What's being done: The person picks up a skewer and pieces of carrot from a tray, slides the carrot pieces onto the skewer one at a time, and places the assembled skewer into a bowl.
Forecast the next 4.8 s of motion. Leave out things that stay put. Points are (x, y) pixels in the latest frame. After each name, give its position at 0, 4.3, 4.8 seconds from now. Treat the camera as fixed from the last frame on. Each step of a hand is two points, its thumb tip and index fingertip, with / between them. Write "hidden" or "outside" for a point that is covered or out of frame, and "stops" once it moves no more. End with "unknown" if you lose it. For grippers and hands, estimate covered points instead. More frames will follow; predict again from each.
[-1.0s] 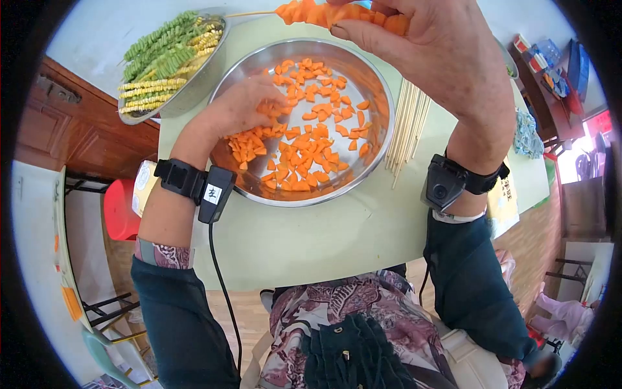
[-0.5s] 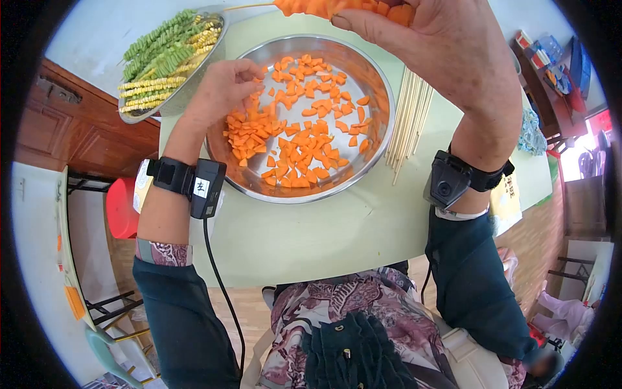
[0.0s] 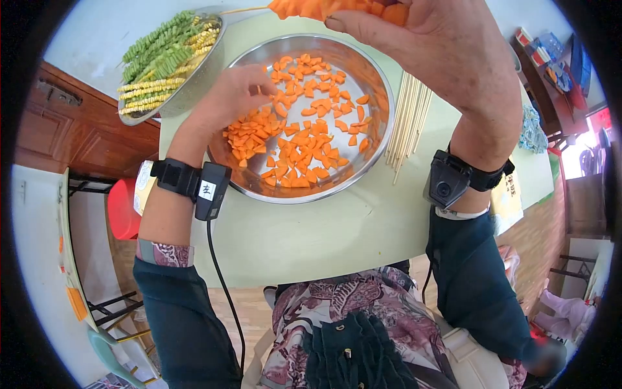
left hand: (265, 99)/(268, 92) (312, 107)/(308, 100) (331, 101)/(334, 96)

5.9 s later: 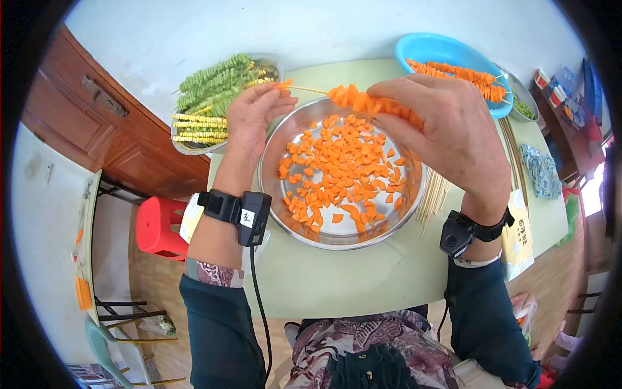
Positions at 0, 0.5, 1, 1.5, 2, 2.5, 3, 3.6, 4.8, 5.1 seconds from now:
bamboo skewer with carrot pieces: (374, 104) (371, 106) (368, 109) (361, 110) (349, 111) (379, 100) (384, 103) (380, 106) (369, 117) (368, 117)
orange carrot piece: (285, 85) (286, 85) (286, 86) (290, 85) (322, 100) hidden hidden hidden hidden hidden
orange carrot piece: hidden hidden hidden hidden hidden hidden hidden (310, 114) (285, 94) (284, 94)
left hand: (277, 90)/(279, 84) (278, 89)/(278, 84) (281, 90)/(283, 85) (284, 91)/(285, 85) (313, 102)/(318, 96) (300, 123)/(301, 119) (290, 168)/(292, 161) (307, 121)/(310, 106) (284, 98)/(282, 91) (283, 98)/(281, 91)
right hand: (391, 116)/(389, 95) (390, 119)/(388, 99) (387, 123)/(386, 101) (377, 125)/(382, 110) (360, 121)/(361, 106) (380, 112)/(394, 92) (387, 107)/(395, 95) (389, 116)/(393, 91) (389, 127)/(390, 109) (387, 128)/(388, 110)

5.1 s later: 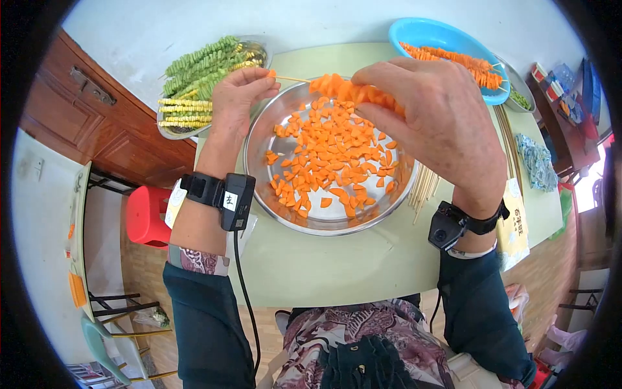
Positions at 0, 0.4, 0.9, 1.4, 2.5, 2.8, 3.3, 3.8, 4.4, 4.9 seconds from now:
bamboo skewer with carrot pieces: (358, 92) (355, 89) (345, 95) hidden (317, 91) (327, 92) (360, 69) (395, 60) (370, 87) (360, 92)
orange carrot piece: (271, 74) (273, 73) (271, 74) (272, 74) (296, 80) (302, 87) hidden hidden hidden hidden
left hand: (270, 78)/(268, 71) (273, 77)/(268, 71) (269, 78)/(267, 72) (270, 79)/(267, 73) (290, 84)/(290, 79) (295, 89)/(295, 83) (295, 94)/(296, 86) (292, 126)/(300, 117) (283, 80)/(285, 76) (278, 80)/(277, 77)
right hand: (378, 104)/(380, 85) (377, 102)/(376, 81) (364, 105)/(368, 89) unknown

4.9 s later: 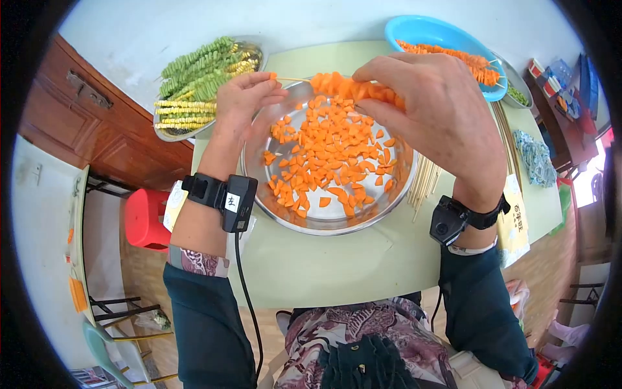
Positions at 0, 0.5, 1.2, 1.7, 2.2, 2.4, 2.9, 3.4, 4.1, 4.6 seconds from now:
bamboo skewer with carrot pieces: (356, 88) (349, 90) (355, 91) (371, 83) (380, 78) (378, 80) (362, 88) (356, 92) (351, 93) (347, 95)
left hand: (274, 80)/(272, 76) (270, 80)/(268, 75) (279, 83)/(280, 78) (306, 148)/(319, 133) (299, 124)/(304, 118) (311, 126)/(324, 118) (306, 129)/(310, 124) (275, 81)/(279, 78) (277, 83)/(281, 77) (284, 86)/(288, 80)
right hand: (373, 100)/(376, 81) (367, 103)/(370, 83) (371, 100)/(372, 80) (383, 96)/(408, 95) (384, 80)/(408, 80) (378, 83)/(403, 84) (369, 91)/(401, 95) (373, 99)/(376, 80) (370, 103)/(372, 85) (364, 101)/(368, 87)

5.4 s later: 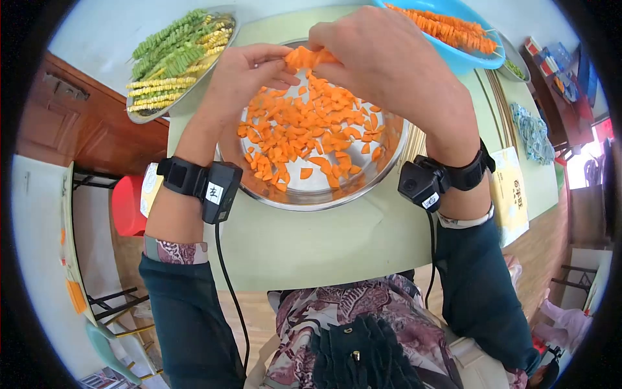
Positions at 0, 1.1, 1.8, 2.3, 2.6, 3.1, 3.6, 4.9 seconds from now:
bamboo skewer with carrot pieces: (316, 58) (383, 22) (358, 29) (357, 28) (373, 25) (360, 28) (349, 33) (300, 39)
orange carrot piece: hidden hidden hidden hidden hidden (248, 38) (245, 38) (236, 53)
left hand: (282, 60)/(292, 53) (289, 123)/(299, 115) (276, 76)/(289, 58) (285, 120)/(291, 112) (284, 104)/(286, 98) (240, 41)/(248, 33) (243, 42)/(245, 35) (234, 56)/(236, 46)
right hand: (321, 57)/(345, 53) (385, 32)/(410, 23) (396, 33)/(404, 17) (374, 36)/(392, 26) (381, 30)/(393, 18) (374, 35)/(385, 13) (361, 46)/(374, 19) (337, 102)/(357, 84)

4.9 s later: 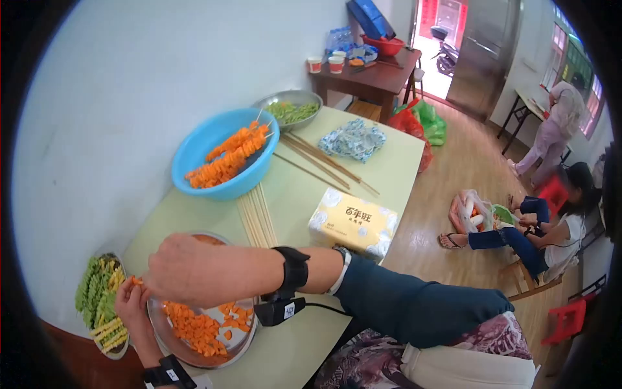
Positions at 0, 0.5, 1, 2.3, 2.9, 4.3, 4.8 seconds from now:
bamboo skewer with carrot pieces: (145, 283) (144, 278) (145, 277) (151, 275) (148, 278) (149, 274) (149, 270)
right hand: (184, 296)/(182, 283) (183, 296)/(181, 280) (179, 290)/(185, 281) (170, 279)/(153, 265) (163, 279)/(155, 266) (165, 274)/(155, 263) (162, 269)/(157, 258)

